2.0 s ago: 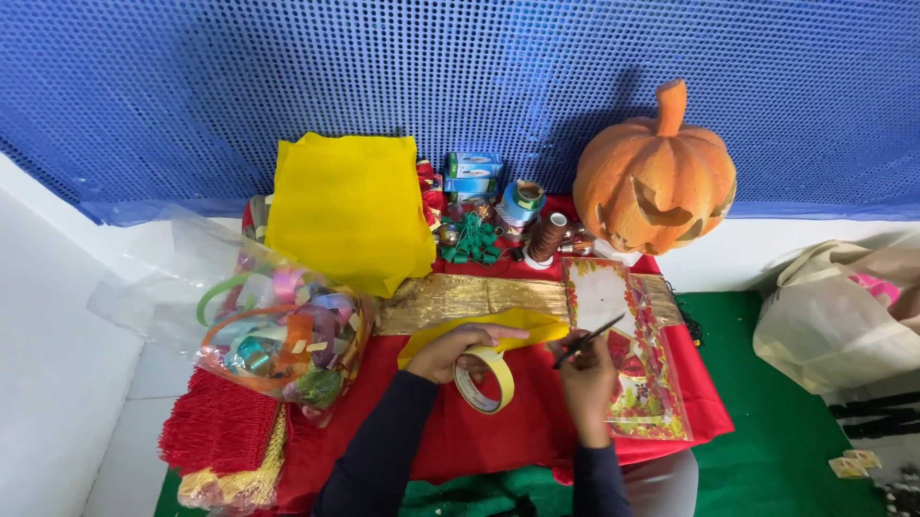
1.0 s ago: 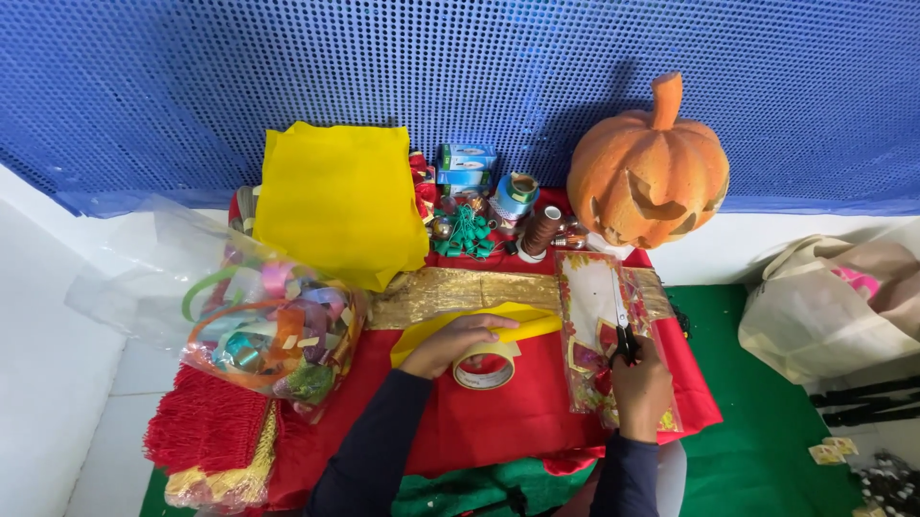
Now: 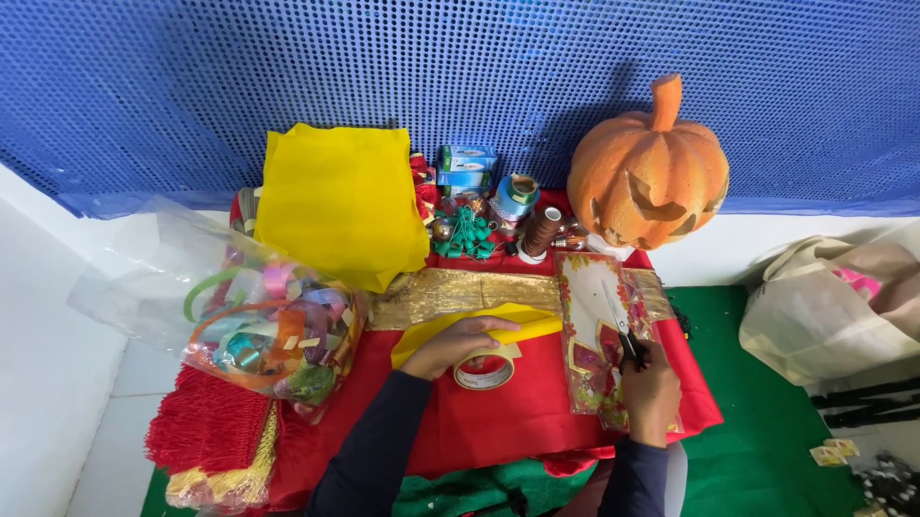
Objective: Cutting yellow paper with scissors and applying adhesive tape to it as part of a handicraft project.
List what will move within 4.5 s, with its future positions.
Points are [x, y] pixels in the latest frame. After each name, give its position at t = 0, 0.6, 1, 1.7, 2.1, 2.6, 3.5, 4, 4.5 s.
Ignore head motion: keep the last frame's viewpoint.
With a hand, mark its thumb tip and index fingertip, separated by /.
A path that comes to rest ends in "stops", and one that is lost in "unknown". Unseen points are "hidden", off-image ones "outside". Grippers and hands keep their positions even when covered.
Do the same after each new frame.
black-handled scissors: [627, 336] [597, 355] [574, 350] [578, 349] [583, 347] [593, 352] [552, 406] [547, 399] [545, 399]
roll of pale yellow tape: [484, 368] [485, 360] [486, 372] [480, 379] [478, 379] [479, 378] [471, 379] stops
left hand: [494, 342]/[520, 328] [496, 352]/[517, 320] [509, 375]/[525, 331] [513, 380]/[514, 367] [521, 363]/[515, 365] [514, 358]/[514, 361] [521, 359]/[511, 361] [514, 359]/[510, 360] [512, 360]/[510, 360]
right hand: [632, 363]/[640, 342] [586, 381]/[580, 370] [524, 366]/[540, 357] [531, 362]/[549, 360] [537, 364]/[552, 355] [566, 368]/[577, 352] [549, 443]/[548, 437] [547, 434]/[543, 432] [545, 434]/[542, 433]

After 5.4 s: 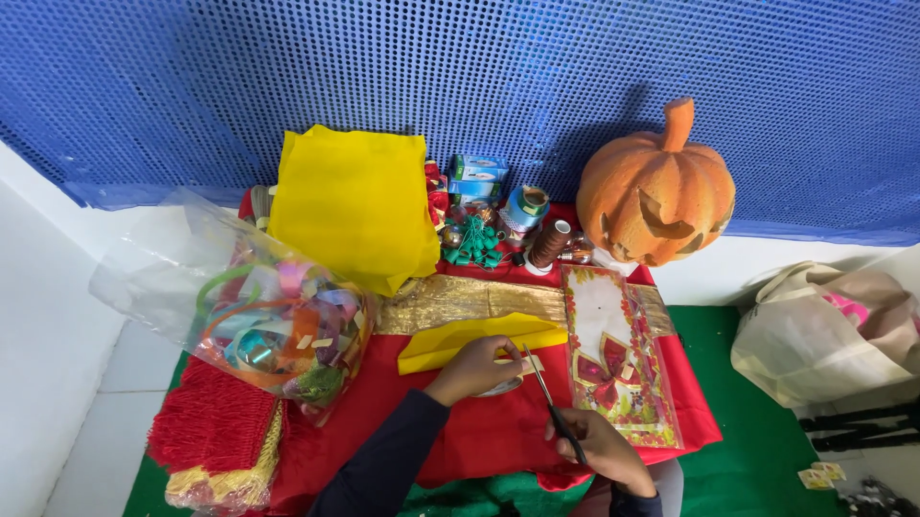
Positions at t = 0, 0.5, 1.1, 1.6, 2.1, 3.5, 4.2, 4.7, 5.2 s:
black-handled scissors: [552, 406] [559, 388] [548, 399] [586, 381] [582, 373] [636, 369] [625, 367] [576, 369] [575, 368]
roll of pale yellow tape: [496, 382] [502, 406] [502, 406] [502, 406] [502, 406] [502, 406] [502, 406] [519, 396] [515, 400]
small snippet of tape: hidden [547, 343] [524, 367] [529, 363] [547, 391] hidden hidden hidden hidden
left hand: [524, 364]/[518, 367] [526, 358]/[517, 337] [522, 362]/[519, 364] [526, 358]/[526, 361] [533, 391]/[542, 391] [530, 393]/[544, 390] [530, 391]/[544, 388] [518, 371]/[547, 350] [537, 392]/[549, 363]
right hand: [552, 443]/[547, 442] [545, 423]/[557, 396] [555, 425]/[554, 398] [568, 401]/[577, 391] [549, 392]/[552, 397] [622, 389]/[624, 386] [623, 395]/[634, 380] [551, 385]/[560, 417] [547, 389]/[560, 413]

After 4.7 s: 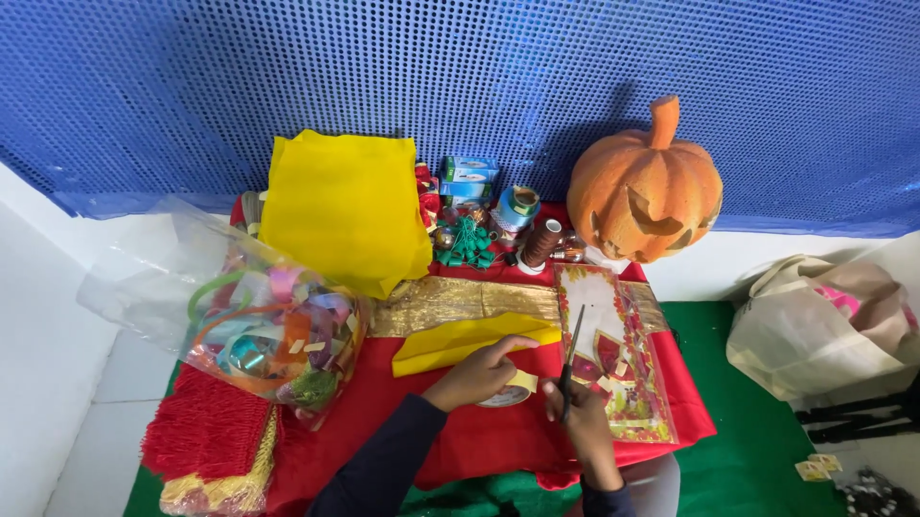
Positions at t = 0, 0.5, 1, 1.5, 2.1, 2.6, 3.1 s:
black-handled scissors: [568, 366] [567, 365] [567, 367] [570, 369] [575, 380] [561, 440] [551, 433]
left hand: [510, 369]/[538, 348] [528, 390]/[540, 361] [528, 399]/[535, 380] [526, 394]/[524, 396] [525, 382]/[522, 390] stops
right hand: [543, 382]/[553, 414] [539, 387]/[553, 410] [542, 391]/[544, 400] [543, 391]/[542, 403] [551, 406]/[548, 403] [550, 486]/[554, 462] [550, 464]/[547, 466]

